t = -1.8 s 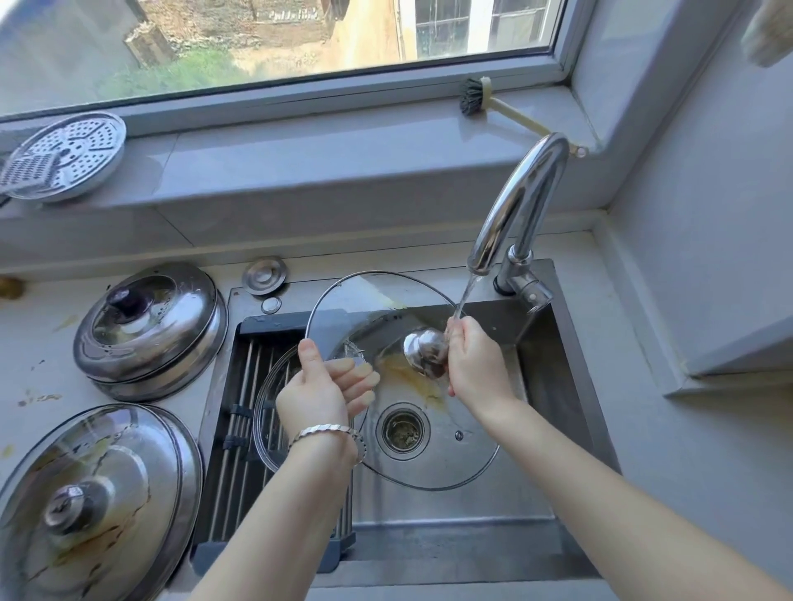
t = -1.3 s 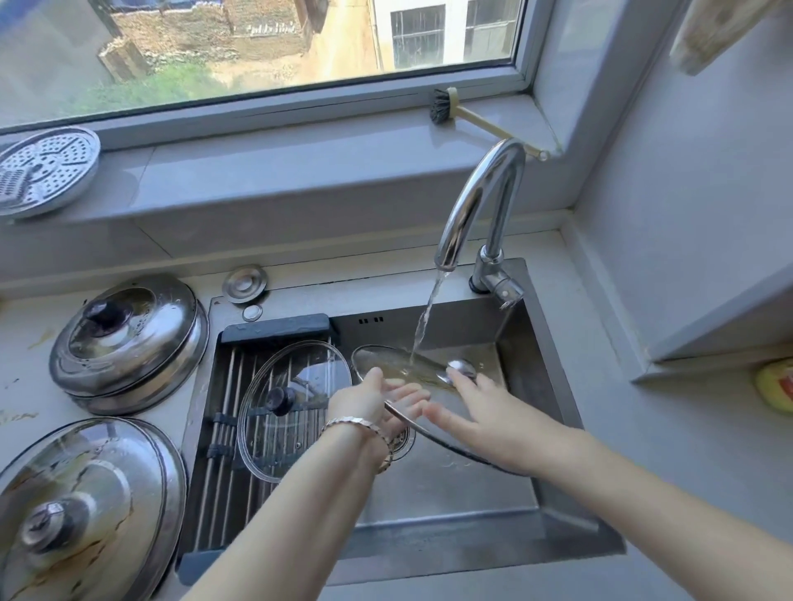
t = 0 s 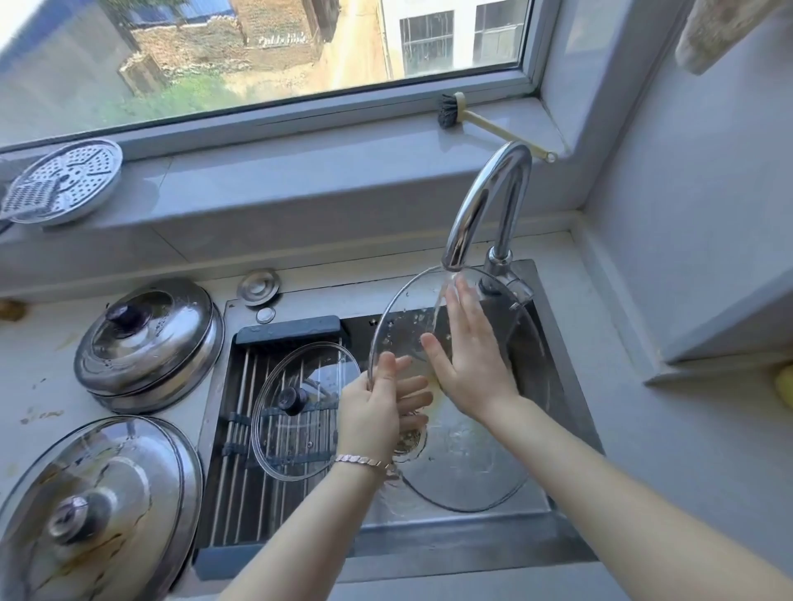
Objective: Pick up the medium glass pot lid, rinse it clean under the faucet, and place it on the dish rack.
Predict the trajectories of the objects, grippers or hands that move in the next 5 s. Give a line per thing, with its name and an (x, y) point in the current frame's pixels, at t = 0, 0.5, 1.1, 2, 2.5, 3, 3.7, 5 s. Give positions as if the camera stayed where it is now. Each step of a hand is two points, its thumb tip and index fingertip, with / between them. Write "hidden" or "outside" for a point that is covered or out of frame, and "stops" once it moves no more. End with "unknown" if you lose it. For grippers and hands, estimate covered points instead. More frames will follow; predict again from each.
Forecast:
medium glass pot lid with steel knob: (458, 387) (460, 377) (463, 388) (454, 356) (387, 331) (387, 330) (435, 408) (427, 421)
left hand: (388, 349)/(413, 358) (356, 345)/(399, 359) (348, 349)/(399, 369) (335, 342)/(389, 352) (284, 334)/(335, 340) (284, 334)/(335, 341) (328, 365)/(377, 390) (342, 385)/(352, 391)
right hand: (419, 332)/(445, 283) (393, 345)/(419, 287) (383, 336)/(394, 285) (365, 352)/(367, 291) (421, 401)/(428, 338) (410, 378)/(422, 319) (510, 362)/(506, 369) (461, 401)/(476, 421)

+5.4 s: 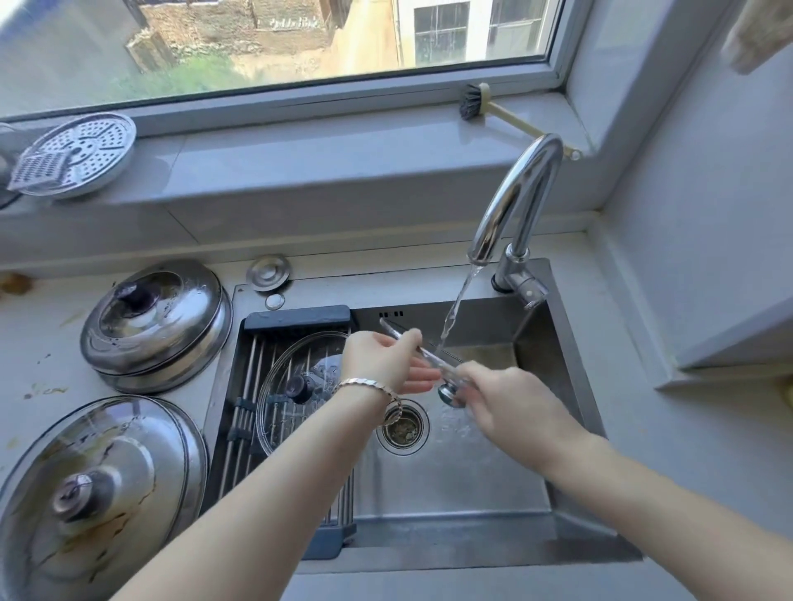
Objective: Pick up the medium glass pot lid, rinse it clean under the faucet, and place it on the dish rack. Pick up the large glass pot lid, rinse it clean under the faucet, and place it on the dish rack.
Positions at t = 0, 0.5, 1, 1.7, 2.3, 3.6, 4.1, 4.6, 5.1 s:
medium glass pot lid with steel knob: (444, 373) (461, 398) (413, 362) (461, 403) (392, 381) (396, 431) (334, 422) (325, 431) (312, 433)
left hand: (410, 335)/(423, 357) (353, 378)/(380, 389) (308, 296)/(346, 325) (349, 376)/(364, 404) (315, 312)/(334, 351) (257, 462)/(269, 479) (169, 466)/(176, 486) (164, 462)/(178, 471) (79, 467)/(89, 458)
right hand: (456, 380)/(449, 371) (532, 367)/(533, 366) (505, 375)/(465, 386) (557, 315)/(545, 348) (465, 349)/(471, 329) (394, 421)/(411, 418) (277, 425)/(290, 399) (263, 437)/(282, 414) (254, 444)/(264, 441)

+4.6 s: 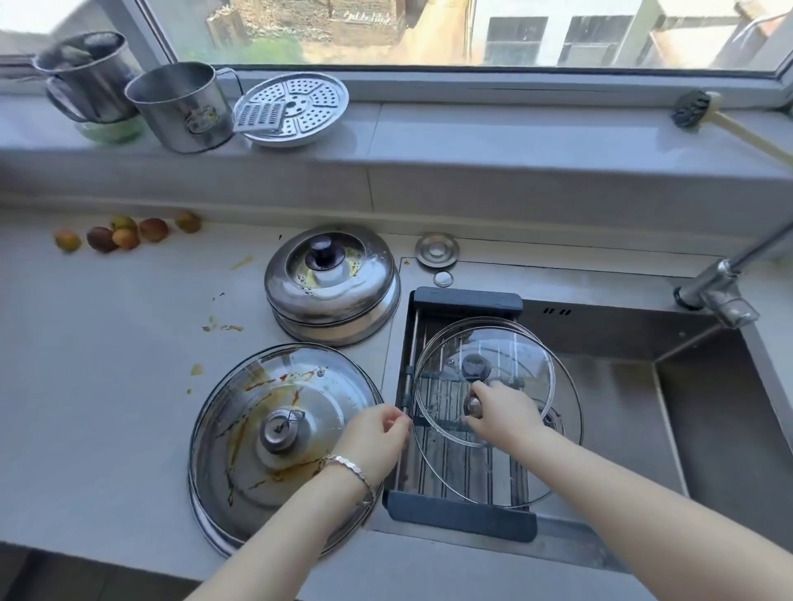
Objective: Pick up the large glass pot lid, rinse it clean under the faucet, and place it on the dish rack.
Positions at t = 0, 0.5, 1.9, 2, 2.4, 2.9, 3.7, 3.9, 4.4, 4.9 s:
large dark-rimmed glass pot lid: (287, 437) (287, 440) (717, 437) (726, 432) (686, 392) (686, 366) (689, 380) (702, 381) (711, 385) (696, 396)
chrome faucet handle: (735, 311) (735, 311) (735, 311) (735, 311) (740, 307) (738, 312) (760, 312) (784, 310) stops
left hand: (405, 413)/(413, 424) (296, 404)/(294, 397) (621, 360)/(649, 405) (626, 358)/(657, 402) (633, 309)/(657, 360) (632, 286)/(656, 330) (634, 299)/(659, 344) (645, 300)/(675, 345) (651, 304)/(684, 350) (662, 312)/(687, 362)
right hand: (461, 409)/(472, 390) (474, 413)/(470, 412) outside outside (773, 297)/(751, 333) (732, 318)/(733, 334) (743, 315)/(742, 328) (696, 341)/(673, 297) (695, 335)/(663, 285) (681, 304)/(685, 283)

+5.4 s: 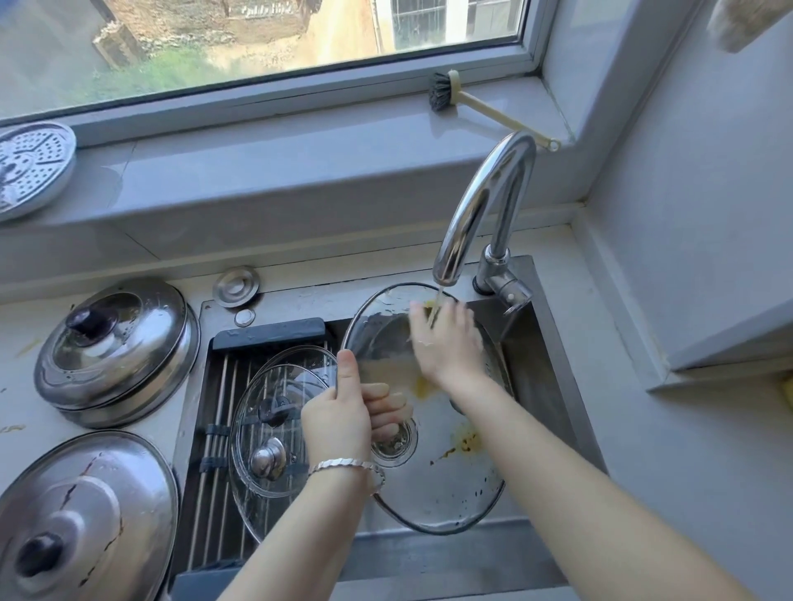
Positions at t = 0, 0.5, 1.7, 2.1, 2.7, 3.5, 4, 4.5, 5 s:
large dark-rimmed glass pot lid: (426, 408) (425, 369) (365, 347) (371, 352) (376, 352) (404, 414) (394, 385) (393, 378) (394, 386)
left hand: (346, 345)/(385, 389) (330, 321)/(382, 364) (248, 352)/(312, 369) (256, 356)/(318, 374) (263, 356)/(323, 371) (292, 381)/(342, 414) (274, 365)/(328, 392) (283, 354)/(333, 381) (281, 360)/(332, 388)
right hand: (411, 303)/(449, 294) (354, 371)/(355, 319) (397, 399)/(426, 334) (391, 388)/(424, 322) (372, 400)/(401, 333) (398, 345)/(377, 306) (390, 356)/(404, 328) (407, 343)/(405, 336) (420, 339)/(421, 335)

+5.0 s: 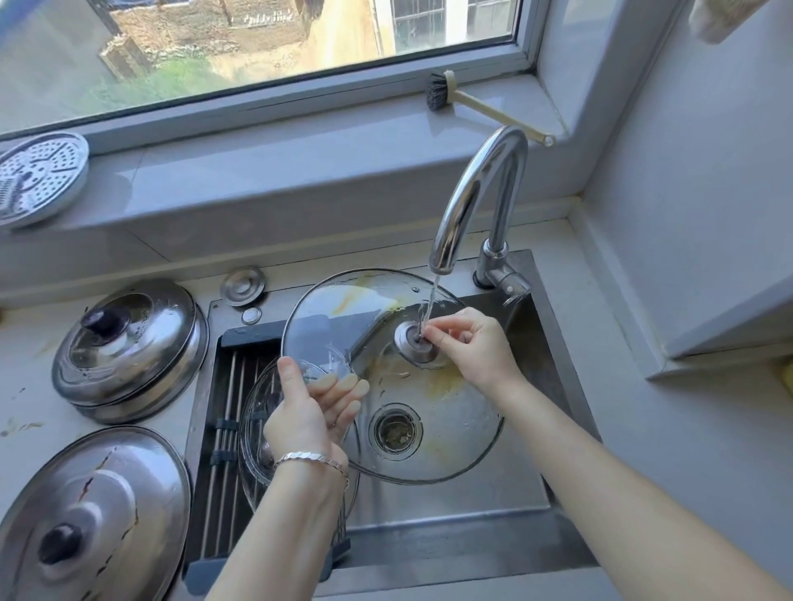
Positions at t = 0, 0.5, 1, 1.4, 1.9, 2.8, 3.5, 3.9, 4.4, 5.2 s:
large dark-rimmed glass pot lid: (395, 374) (400, 386) (458, 384) (492, 385) (430, 389) (459, 410) (426, 398) (419, 393) (469, 432) (449, 393)
left hand: (286, 351)/(335, 377) (306, 352)/(350, 378) (414, 338)/(445, 367) (380, 409)/(395, 446) (311, 375)/(357, 367) (336, 378)/(383, 378) (318, 363)/(357, 363) (345, 343)/(371, 349) (364, 374)/(402, 386) (343, 362)/(384, 361)
right hand: (420, 330)/(421, 325) (453, 342)/(445, 344) (495, 376)/(459, 342) (553, 332)/(539, 318) (472, 371)/(504, 321) (373, 377)/(391, 302) (405, 367)/(432, 316) (423, 338)/(464, 324) (400, 371)/(422, 321) (363, 450)/(348, 382)

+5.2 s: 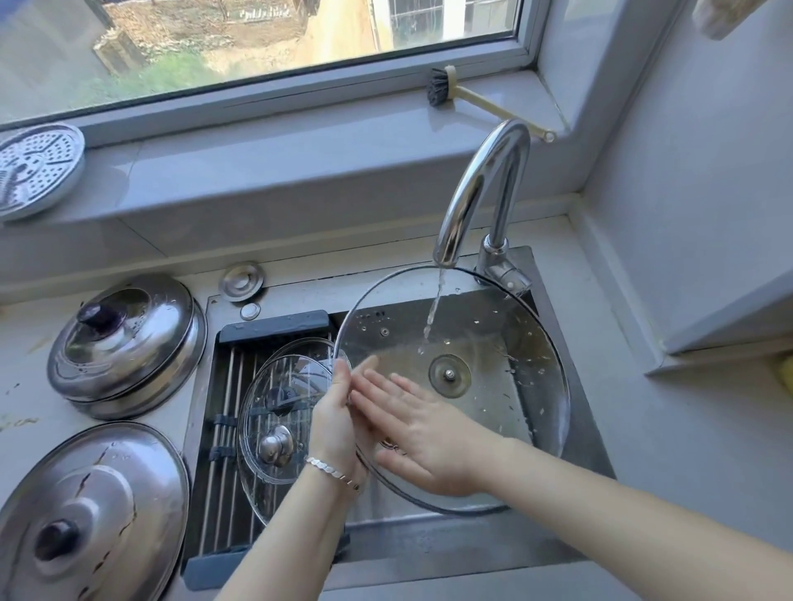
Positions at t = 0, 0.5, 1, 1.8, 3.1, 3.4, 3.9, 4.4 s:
large dark-rimmed glass pot lid: (451, 387) (389, 314) (378, 313) (376, 361) (388, 393) (428, 420) (485, 391) (455, 378)
left hand: (344, 356)/(386, 355) (287, 345)/(326, 325) (276, 347)/(315, 324) (291, 337)/(322, 341) (316, 349)/(314, 370) (359, 408)/(361, 399) (450, 396)/(431, 381) (412, 382)/(404, 396)
right hand: (366, 443)/(350, 376) (377, 384)/(372, 325) (391, 377)/(421, 307) (482, 370)/(483, 371) (474, 378)/(459, 390) (419, 437)/(432, 386) (512, 354)/(505, 344) (487, 331)/(486, 325)

